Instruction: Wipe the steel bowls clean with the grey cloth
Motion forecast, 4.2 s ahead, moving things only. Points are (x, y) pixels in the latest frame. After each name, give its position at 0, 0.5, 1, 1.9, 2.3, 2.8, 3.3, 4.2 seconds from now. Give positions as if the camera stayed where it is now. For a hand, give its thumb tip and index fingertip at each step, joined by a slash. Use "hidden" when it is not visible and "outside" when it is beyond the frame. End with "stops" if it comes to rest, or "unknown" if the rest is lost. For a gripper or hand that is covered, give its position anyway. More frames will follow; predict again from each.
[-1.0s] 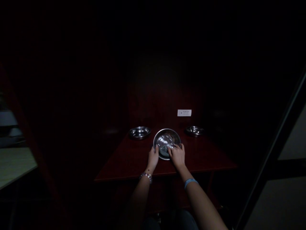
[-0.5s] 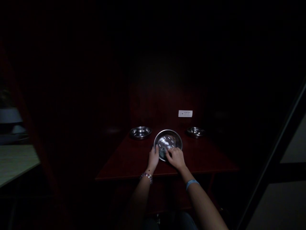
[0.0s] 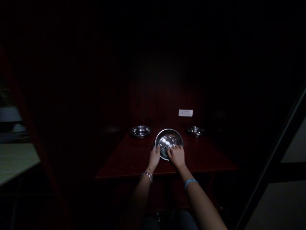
grey cloth: (164, 153) (165, 154) (164, 154) (170, 141) (171, 138) (171, 138) (168, 140) (165, 151)
right hand: (168, 149)/(168, 152) (167, 150)/(167, 152) (167, 150)/(168, 153) (171, 147)/(171, 144) (170, 148)/(172, 140) (167, 150)/(170, 138) (165, 152)/(165, 141) (166, 153)/(163, 147)

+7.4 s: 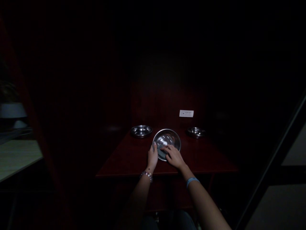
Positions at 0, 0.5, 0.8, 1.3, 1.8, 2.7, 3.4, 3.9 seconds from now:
grey cloth: (162, 154) (162, 154) (163, 153) (161, 154) (162, 152) (170, 143) (163, 148) (163, 151)
right hand: (167, 155)/(161, 149) (166, 153)/(164, 153) (167, 150)/(168, 153) (163, 156)/(161, 153) (164, 153)/(163, 153) (166, 151)/(169, 141) (164, 157)/(163, 144) (165, 156)/(161, 151)

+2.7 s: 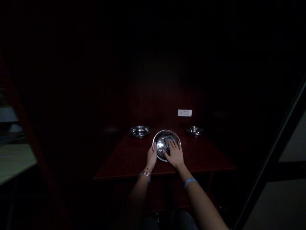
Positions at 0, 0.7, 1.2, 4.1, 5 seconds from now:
steel bowl: (167, 145) (167, 145) (167, 144) (165, 140) (166, 139)
grey cloth: (169, 142) (162, 148) (162, 152) (171, 149) (172, 148)
left hand: (155, 143)/(159, 144) (156, 143)/(160, 143) (157, 147)/(158, 145) (154, 143)/(155, 140) (163, 151)/(164, 148)
right hand: (164, 151)/(168, 141) (162, 157)/(161, 144) (164, 156)/(159, 151) (171, 147)/(170, 150) (172, 146)/(171, 148)

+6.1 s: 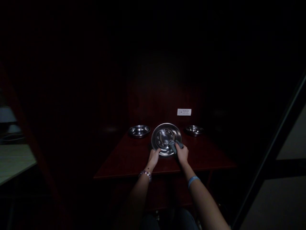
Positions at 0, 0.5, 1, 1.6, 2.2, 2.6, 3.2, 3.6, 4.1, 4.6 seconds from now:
left hand: (160, 149)/(163, 148) (160, 145)/(162, 145) (167, 150)/(160, 142) (161, 148)/(160, 142) (158, 148)/(158, 143) unknown
right hand: (176, 143)/(176, 145) (173, 145)/(173, 148) (170, 145)/(171, 151) (172, 145)/(172, 150) (174, 144)/(174, 147) unknown

